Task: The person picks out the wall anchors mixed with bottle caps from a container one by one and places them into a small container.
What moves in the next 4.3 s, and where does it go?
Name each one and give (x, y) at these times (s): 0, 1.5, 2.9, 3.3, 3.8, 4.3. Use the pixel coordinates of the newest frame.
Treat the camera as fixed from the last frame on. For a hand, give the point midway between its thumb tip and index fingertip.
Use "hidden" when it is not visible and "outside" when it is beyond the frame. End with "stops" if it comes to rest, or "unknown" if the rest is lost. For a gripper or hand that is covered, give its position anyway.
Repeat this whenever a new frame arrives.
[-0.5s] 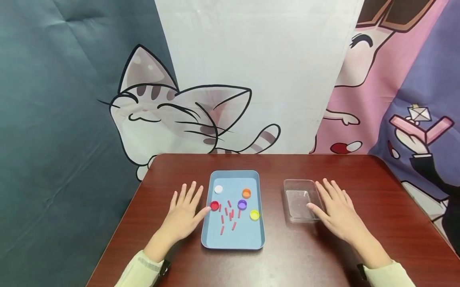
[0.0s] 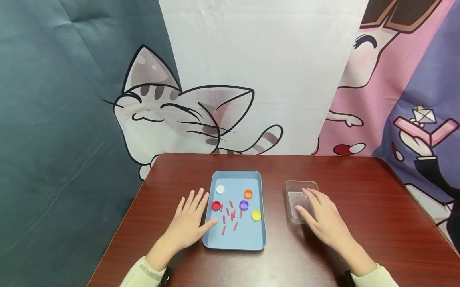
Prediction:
left hand: (211, 208) (216, 226) unknown
right hand: (301, 199) (273, 209) (247, 221) (243, 226) (238, 229) (235, 230)

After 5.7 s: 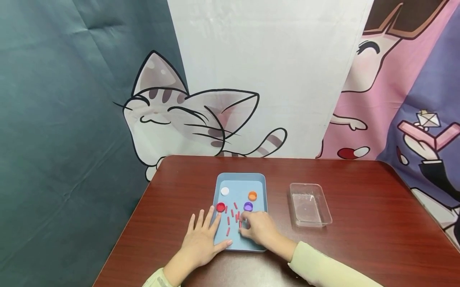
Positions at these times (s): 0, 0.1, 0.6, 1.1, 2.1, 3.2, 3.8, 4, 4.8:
red plastic wall anchor: (240, 226) (241, 225) (246, 218) (258, 212) (291, 199) (307, 191) (307, 203) stops
right hand: (240, 228) (240, 228) (246, 223) (257, 216) (293, 203) (308, 195) (305, 192) (301, 194) (283, 201)

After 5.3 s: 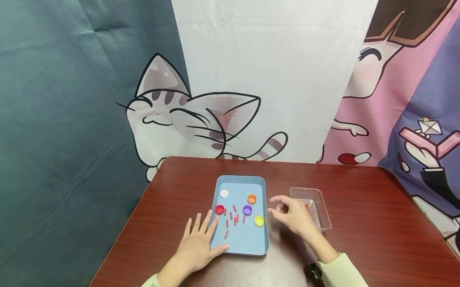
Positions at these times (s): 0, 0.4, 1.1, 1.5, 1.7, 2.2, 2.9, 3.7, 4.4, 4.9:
right hand: (270, 209) (259, 213) (245, 218) (239, 221) (236, 222) (230, 224) (227, 227) (226, 226) (226, 225) (232, 222)

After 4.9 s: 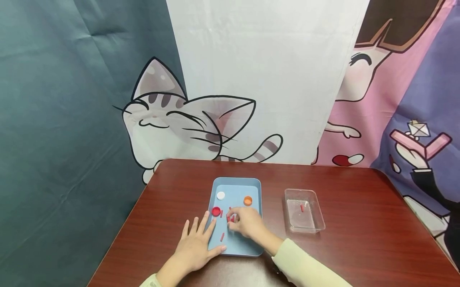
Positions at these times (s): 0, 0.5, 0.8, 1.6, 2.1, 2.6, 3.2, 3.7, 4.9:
red plastic wall anchor: (229, 219) (235, 214) (239, 211) (255, 200) (269, 200) (284, 201) (294, 199) (298, 198) hidden
right hand: (228, 223) (234, 217) (238, 214) (254, 203) (269, 204) (285, 205) (296, 203) (299, 201) (287, 201)

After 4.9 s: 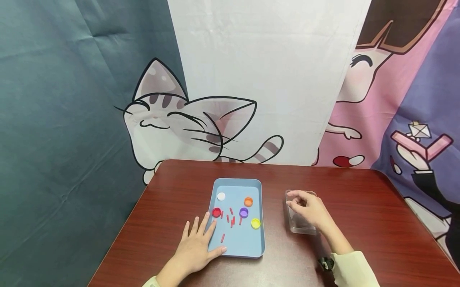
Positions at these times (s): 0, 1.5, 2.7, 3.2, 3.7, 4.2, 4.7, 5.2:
right hand: (288, 202) (256, 213) (239, 224) (232, 228) (228, 232) (224, 239) stops

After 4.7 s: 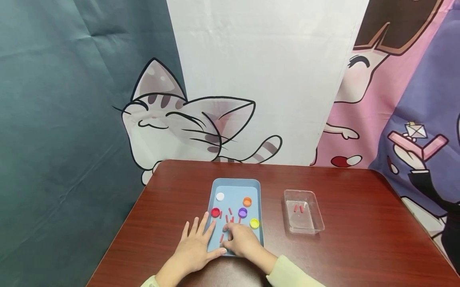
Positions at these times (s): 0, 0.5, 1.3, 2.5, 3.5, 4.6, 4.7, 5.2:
red plastic wall anchor: (222, 238) (222, 238) (222, 237) (230, 226) (242, 218) (268, 212) (270, 212) (281, 207)
right hand: (222, 240) (221, 241) (221, 242) (228, 230) (242, 222) (267, 216) (269, 215) (281, 211)

